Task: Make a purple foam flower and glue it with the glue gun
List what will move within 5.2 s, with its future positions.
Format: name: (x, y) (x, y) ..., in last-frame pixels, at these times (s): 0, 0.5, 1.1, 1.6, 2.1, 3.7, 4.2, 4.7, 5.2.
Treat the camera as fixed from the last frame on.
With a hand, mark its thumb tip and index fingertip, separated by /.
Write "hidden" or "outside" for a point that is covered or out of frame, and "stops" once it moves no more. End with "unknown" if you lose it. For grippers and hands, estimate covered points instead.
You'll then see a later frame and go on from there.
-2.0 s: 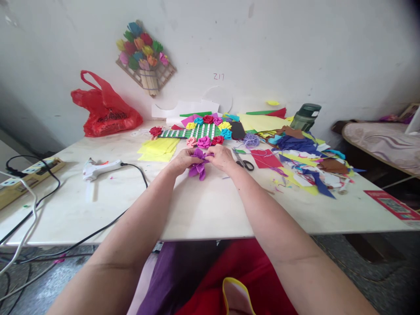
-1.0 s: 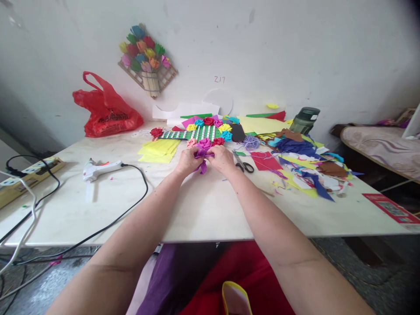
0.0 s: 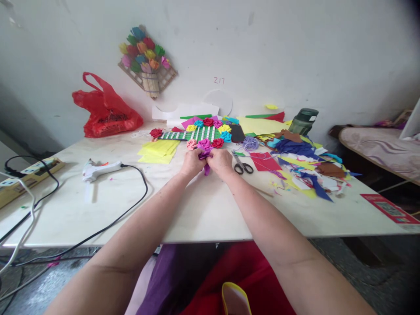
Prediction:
left hand: (204, 159)/(205, 158) (204, 159)/(205, 158) (205, 158)/(205, 156) (204, 157)/(204, 153) (203, 154)/(199, 151) (204, 158)/(202, 155) (206, 159)/(205, 156) stops
right hand: (209, 156)/(208, 156) (209, 156)/(207, 155) (209, 155)/(209, 155) (209, 154)/(209, 155) (210, 152)/(209, 155) (212, 152)/(210, 153) (211, 153)/(212, 147) (212, 154)/(211, 148) (215, 152)/(216, 147)

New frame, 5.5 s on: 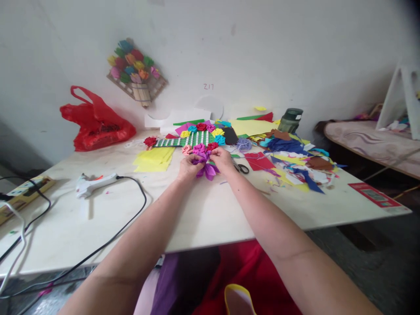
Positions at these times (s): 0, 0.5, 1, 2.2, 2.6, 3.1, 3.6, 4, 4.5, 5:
purple foam flower: (205, 164) (205, 165) (205, 165) (204, 164) (203, 163) (203, 164) (203, 163) (197, 167) stops
left hand: (205, 163)/(203, 161) (205, 162)/(203, 160) (205, 163)/(203, 161) (204, 162)/(203, 160) (203, 161)/(199, 160) (202, 162)/(201, 160) (201, 158)/(199, 153) (191, 147)/(194, 155) (199, 158)/(196, 164) (194, 159)/(193, 162)
right hand: (211, 157)/(210, 154) (211, 157)/(208, 154) (209, 154)/(209, 156) (208, 157)/(208, 156) (208, 156)/(207, 157) (209, 159)/(206, 158) (209, 157)/(205, 158) (203, 159)/(200, 162) stops

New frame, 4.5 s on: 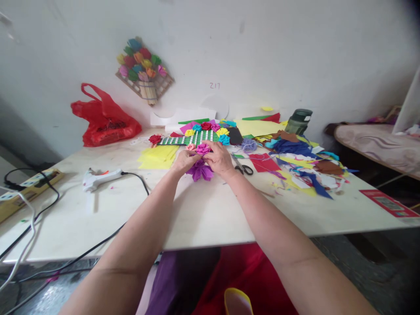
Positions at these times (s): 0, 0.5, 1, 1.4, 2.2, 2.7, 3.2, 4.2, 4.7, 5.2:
purple foam flower: (199, 169) (199, 167) (202, 164) (203, 163) (203, 166) (204, 166) (205, 167) (206, 165) stops
left hand: (202, 157)/(199, 163) (197, 157)/(197, 161) (204, 159)/(204, 152) (201, 165)/(202, 157) (203, 165)/(203, 163) (204, 165)/(204, 164) (203, 166)/(204, 165) (203, 166)/(207, 159) (205, 164)/(207, 161) (203, 164)/(206, 157)
right hand: (204, 158)/(203, 161) (204, 160)/(201, 164) (208, 156)/(206, 157) (208, 156)/(206, 157) (206, 159)/(203, 159) (208, 162)/(205, 160) (209, 162)/(207, 162) (207, 161)/(208, 161) (208, 161)/(207, 161) (213, 152)/(211, 156)

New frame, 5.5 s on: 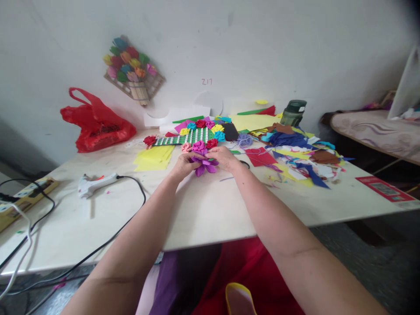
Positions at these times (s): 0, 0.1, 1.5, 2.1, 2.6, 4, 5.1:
right hand: (206, 156)/(208, 158) (206, 158)/(209, 159) (205, 160)/(205, 158) (209, 145)/(208, 149) unknown

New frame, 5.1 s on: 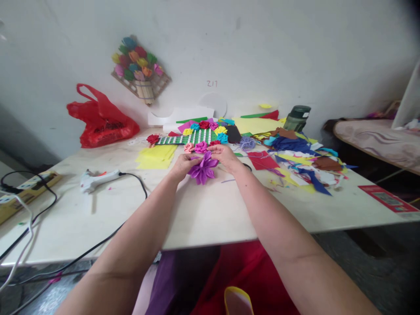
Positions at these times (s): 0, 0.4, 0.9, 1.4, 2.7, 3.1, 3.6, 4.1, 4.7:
right hand: (210, 157)/(207, 151) (210, 156)/(212, 153) (210, 153)/(213, 158) (209, 156)/(209, 157) (206, 163)/(203, 162) (205, 165)/(202, 165) (206, 163)/(200, 163) (206, 161)/(204, 162) (207, 162)/(204, 163)

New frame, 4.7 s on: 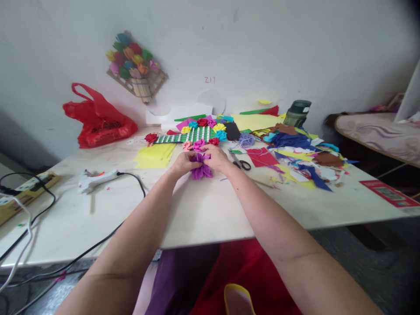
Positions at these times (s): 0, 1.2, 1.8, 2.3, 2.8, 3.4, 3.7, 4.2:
left hand: (202, 165)/(201, 161) (199, 162)/(200, 159) (200, 162)/(200, 161) (202, 162)/(206, 156) (199, 159)/(200, 158) (201, 159)/(201, 157) (200, 160)/(200, 158) (198, 157)/(197, 154)
right hand: (205, 160)/(202, 161) (207, 158)/(203, 156) (205, 160)/(200, 153) (206, 159)/(203, 155) (205, 156)/(200, 158) (205, 156)/(200, 156) (203, 157)/(197, 156) (210, 150)/(206, 148)

